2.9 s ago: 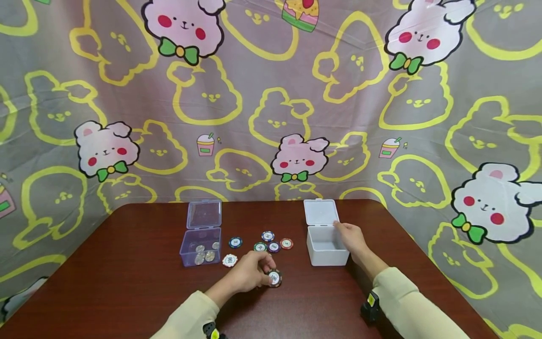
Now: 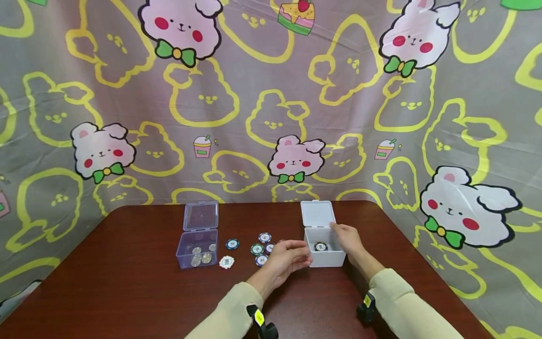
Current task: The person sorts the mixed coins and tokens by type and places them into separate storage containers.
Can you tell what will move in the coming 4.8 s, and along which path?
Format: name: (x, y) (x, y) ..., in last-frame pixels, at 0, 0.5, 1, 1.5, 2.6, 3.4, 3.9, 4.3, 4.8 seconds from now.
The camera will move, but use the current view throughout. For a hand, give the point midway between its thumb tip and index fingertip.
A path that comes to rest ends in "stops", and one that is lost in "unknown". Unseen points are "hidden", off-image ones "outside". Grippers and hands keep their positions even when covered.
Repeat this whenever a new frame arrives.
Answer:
white poker chip: (226, 262) (226, 262) hidden hidden (225, 263) (229, 268) (241, 266) (254, 260) (271, 255)
left hand: (308, 247) (294, 264) (255, 258) (236, 259) (228, 265) (232, 271) (244, 265) (254, 257) (270, 252)

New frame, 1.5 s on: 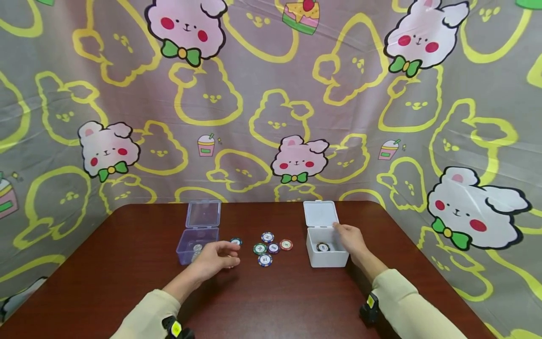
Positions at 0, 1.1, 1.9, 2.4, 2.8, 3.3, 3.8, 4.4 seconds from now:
white poker chip: hidden (228, 261) (232, 266) (244, 264) (257, 258) (275, 254) (291, 249) (312, 244)
left hand: (239, 257) (231, 263) (235, 269) (247, 263) (257, 255) (273, 251) (288, 247) (308, 241)

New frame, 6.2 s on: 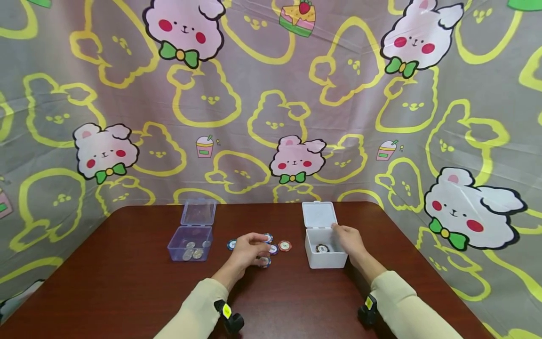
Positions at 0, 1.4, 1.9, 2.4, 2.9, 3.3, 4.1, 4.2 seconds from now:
light blue poker chip: (231, 245) (234, 243) (234, 245) (235, 245) (235, 247) (239, 251) (268, 250) (272, 249)
left hand: (268, 244) (234, 246) (234, 247) (235, 247) (235, 248) (237, 248) (265, 247) (271, 248)

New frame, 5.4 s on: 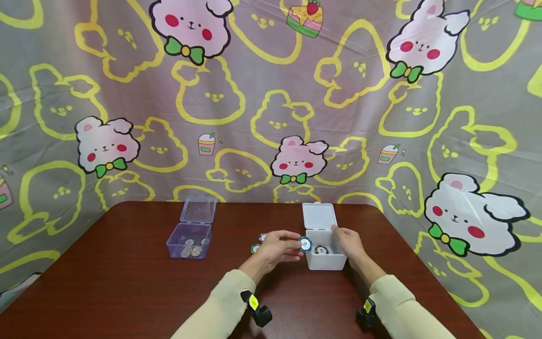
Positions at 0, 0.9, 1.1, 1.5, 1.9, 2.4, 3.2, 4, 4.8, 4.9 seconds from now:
left hand: (302, 241) (306, 243) (301, 248) (284, 244) (267, 242) (260, 246) (259, 251) stops

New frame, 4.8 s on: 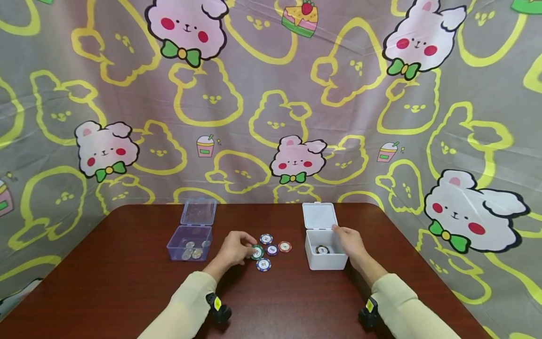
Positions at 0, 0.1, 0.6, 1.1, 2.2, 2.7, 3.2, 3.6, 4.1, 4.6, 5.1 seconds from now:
green poker chip: (257, 251) (257, 252) (257, 252) (270, 253) (297, 250) (306, 246) (313, 241) (319, 239) (316, 249) stops
left hand: (256, 250) (256, 250) (255, 250) (267, 251) (295, 247) (304, 243) (311, 239) (315, 237) (311, 237) (303, 249) (285, 255)

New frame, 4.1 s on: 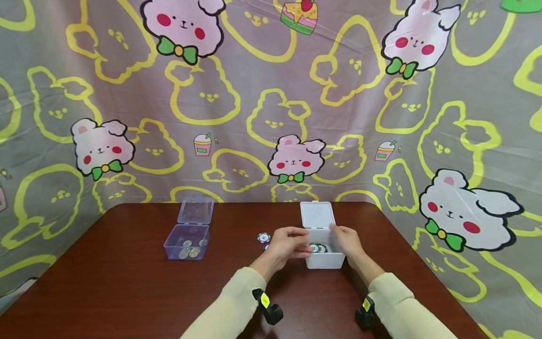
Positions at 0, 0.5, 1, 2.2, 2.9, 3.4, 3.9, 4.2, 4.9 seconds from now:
left hand: (309, 237) (301, 249) (283, 255) (259, 264) (258, 267) (259, 266) (256, 264) (256, 264) (267, 261)

